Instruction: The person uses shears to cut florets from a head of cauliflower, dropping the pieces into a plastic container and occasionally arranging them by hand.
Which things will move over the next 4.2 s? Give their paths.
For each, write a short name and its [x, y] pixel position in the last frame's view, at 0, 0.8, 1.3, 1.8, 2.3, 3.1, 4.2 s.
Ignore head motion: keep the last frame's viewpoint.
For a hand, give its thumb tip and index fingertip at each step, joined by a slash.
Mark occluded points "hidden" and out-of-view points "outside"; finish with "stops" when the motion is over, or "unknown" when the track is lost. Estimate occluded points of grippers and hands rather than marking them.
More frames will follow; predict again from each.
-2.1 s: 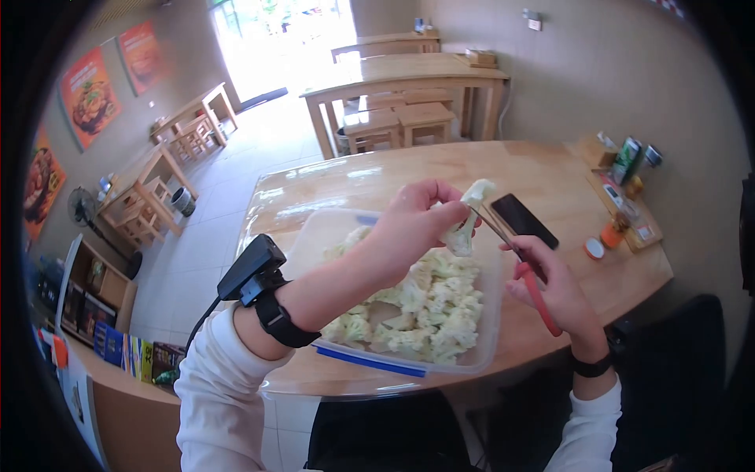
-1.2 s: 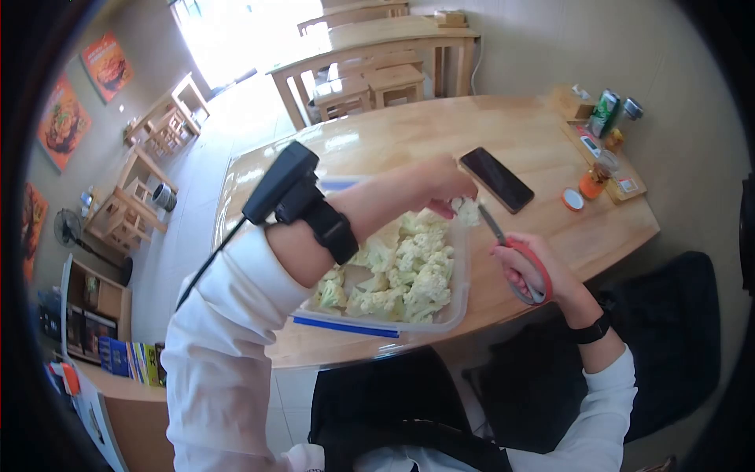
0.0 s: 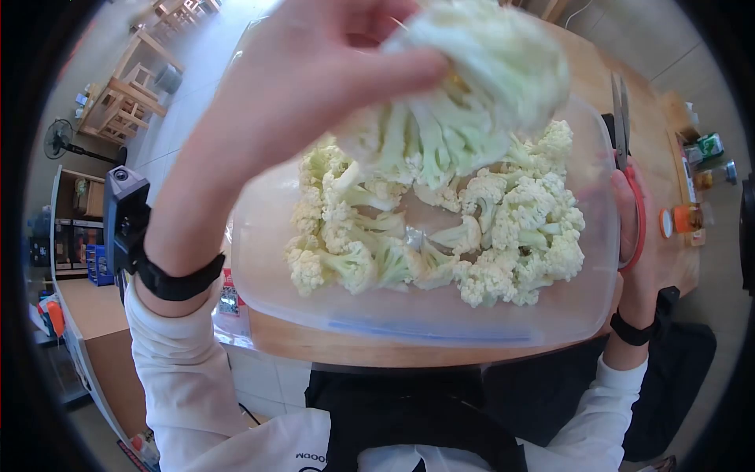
red-handled shears: [625, 171] [623, 164] [620, 158] [687, 199] [700, 351] [656, 180] [503, 100]
clear plastic container: [425, 218] [436, 213] [423, 192] [444, 223] stops
head of cauliflower: [460, 94] [444, 64] [498, 154] [498, 154] [498, 154] [498, 154] [439, 207]
small cauliflower floret: hidden hidden [400, 122] [399, 160] [582, 364] [368, 107] hidden
left hand: [422, 66]/[419, 37] outside/[481, 8] [381, 155]/[364, 123] [376, 209]/[378, 152] [543, 393]/[591, 321] [378, 130]/[377, 91] [467, 195]/[438, 100]
right hand: [615, 171]/[604, 159] [612, 167]/[606, 156] [608, 160]/[601, 146] [657, 190]/[670, 161] [611, 383]/[710, 265] [640, 186]/[646, 158] [504, 168]/[517, 68]

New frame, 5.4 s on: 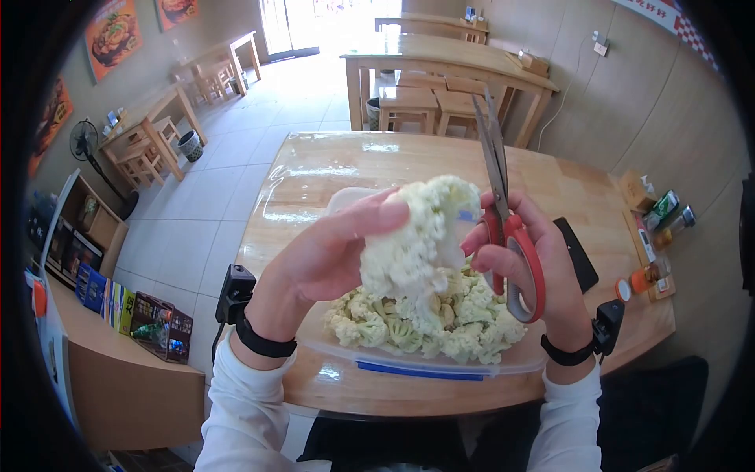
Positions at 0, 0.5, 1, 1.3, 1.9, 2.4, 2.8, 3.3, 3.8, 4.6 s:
red-handled shears: [504, 218] [538, 228] [499, 254] [496, 259] [565, 248] [549, 232] [525, 242] [508, 251] [488, 267] [494, 272]
round cauliflower cluster: [419, 234] [438, 226] [392, 187] [396, 189] [405, 199] [418, 266] [354, 254] stops
branched cauliflower floret: hidden hidden hidden hidden hidden [507, 240] [483, 251] [396, 199] stops
left hand: [389, 188]/[433, 193] [451, 279]/[444, 198] [411, 239]/[372, 128] [403, 237]/[379, 139] [418, 245]/[401, 164] [407, 308]/[448, 223] [465, 299]/[458, 224] [404, 231]/[392, 172] [401, 220]/[388, 161] [404, 220]/[392, 182]
right hand: [476, 253]/[478, 206] [497, 261]/[513, 199] [485, 291]/[490, 230] [483, 288]/[488, 240] [524, 285]/[538, 226] [508, 273]/[512, 212] [517, 268]/[481, 248] [486, 278]/[482, 220] [474, 304]/[467, 244] [481, 295]/[478, 249]

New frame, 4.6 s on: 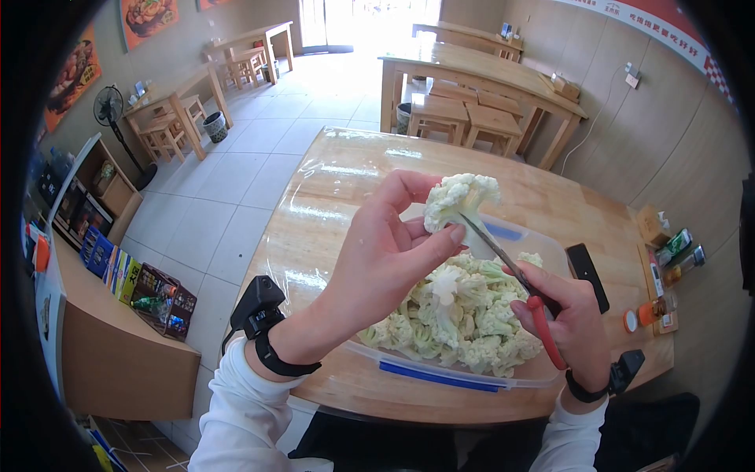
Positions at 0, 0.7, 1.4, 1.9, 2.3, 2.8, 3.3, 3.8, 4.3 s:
red-handled shears: [527, 288] [559, 270] [533, 254] [531, 256] [577, 236] [546, 244] [577, 236] [547, 280] [526, 304]
head of cauliflower: [444, 297] [444, 297] [444, 297] [444, 297] [483, 267] [474, 249] [491, 255] [433, 229] [420, 256]
branched cauliflower floret: [461, 205] [502, 287] [424, 199] [394, 217] stops
left hand: [461, 228]/[449, 190] [495, 313]/[505, 260] [440, 230]/[444, 182] [430, 306]/[460, 288] [468, 247]/[453, 246] [451, 240]/[473, 231] [474, 236]/[492, 237] [364, 181]/[452, 201] [361, 186]/[427, 198]
right hand: [512, 309]/[515, 264] [509, 309]/[537, 248] [530, 274]/[532, 243] [518, 276]/[525, 237] [549, 247]/[567, 209] [543, 253]/[526, 233] [551, 262]/[557, 221] [525, 306]/[540, 253] [519, 331]/[520, 285]

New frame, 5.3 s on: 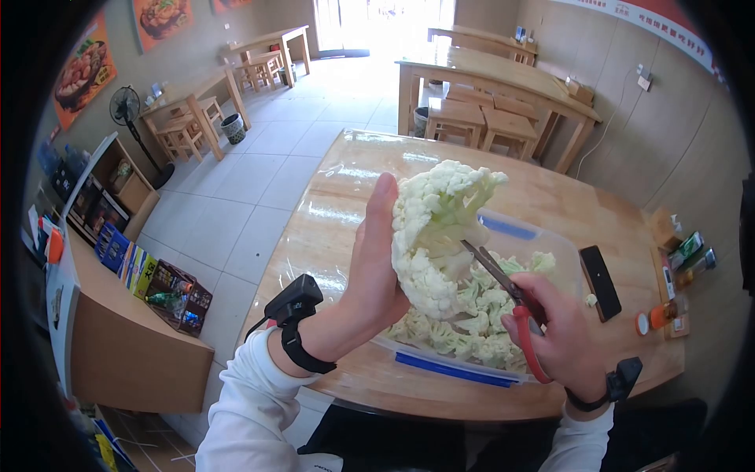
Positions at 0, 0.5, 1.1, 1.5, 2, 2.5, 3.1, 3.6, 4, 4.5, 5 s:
red-handled shears: [516, 295] [523, 309] [563, 263] [612, 238] [570, 250] [563, 276] [534, 278] [528, 285] [525, 295] [523, 294] [558, 266]
head of cauliflower: [439, 236] [449, 247] [475, 296] [452, 300] [462, 297] [471, 294] stops
long-stemmed cauliflower floret: hidden hidden hidden [583, 252] [531, 263] [502, 235] [454, 195] [459, 198] [453, 194] [465, 202] [463, 203]
left hand: [376, 174]/[446, 182] [389, 185]/[454, 196] [477, 240]/[489, 263] [459, 218]/[486, 260] [520, 318]/[516, 254] [484, 258]/[483, 220] [458, 227]/[458, 174] [464, 235]/[458, 171] [455, 226]/[454, 170] [464, 234]/[461, 176] [463, 225]/[456, 178]
right hand: [509, 318]/[514, 285] [518, 330]/[523, 302] [505, 315]/[541, 245] [567, 278]/[578, 224] [526, 299]/[546, 227] [525, 311]/[551, 244] [515, 318]/[523, 261] [509, 324]/[514, 272] [507, 329]/[507, 285] [506, 324]/[506, 287] [534, 286]/[539, 256]

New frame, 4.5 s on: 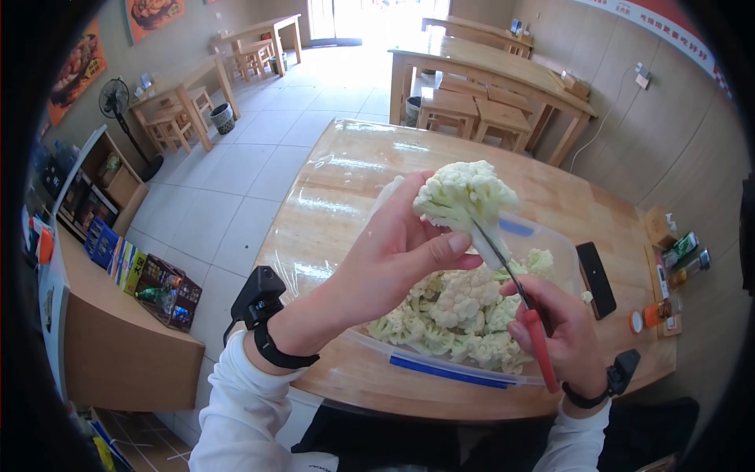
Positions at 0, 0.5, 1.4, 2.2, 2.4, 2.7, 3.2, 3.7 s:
red-handled shears: [524, 297] [561, 268] [564, 255] [536, 292] [535, 290] [556, 274] [573, 316] [613, 351]
long-stemmed cauliflower floret: [467, 201] [464, 200] [467, 234] [447, 214] [442, 207] [422, 200] [510, 230] [593, 283]
left hand: [466, 236]/[462, 171] [465, 225]/[457, 173] [490, 256]/[495, 224] [473, 237]/[454, 191] [468, 234]/[442, 180] [447, 217]/[428, 181] [540, 256]/[519, 200] [602, 299]/[588, 272]
right hand: [506, 329]/[506, 290] [535, 290]/[541, 257] [540, 278]/[548, 239] [518, 328]/[523, 274] [516, 317]/[521, 270] [531, 303]/[536, 258] [548, 350]/[554, 297] [610, 364]/[600, 359]

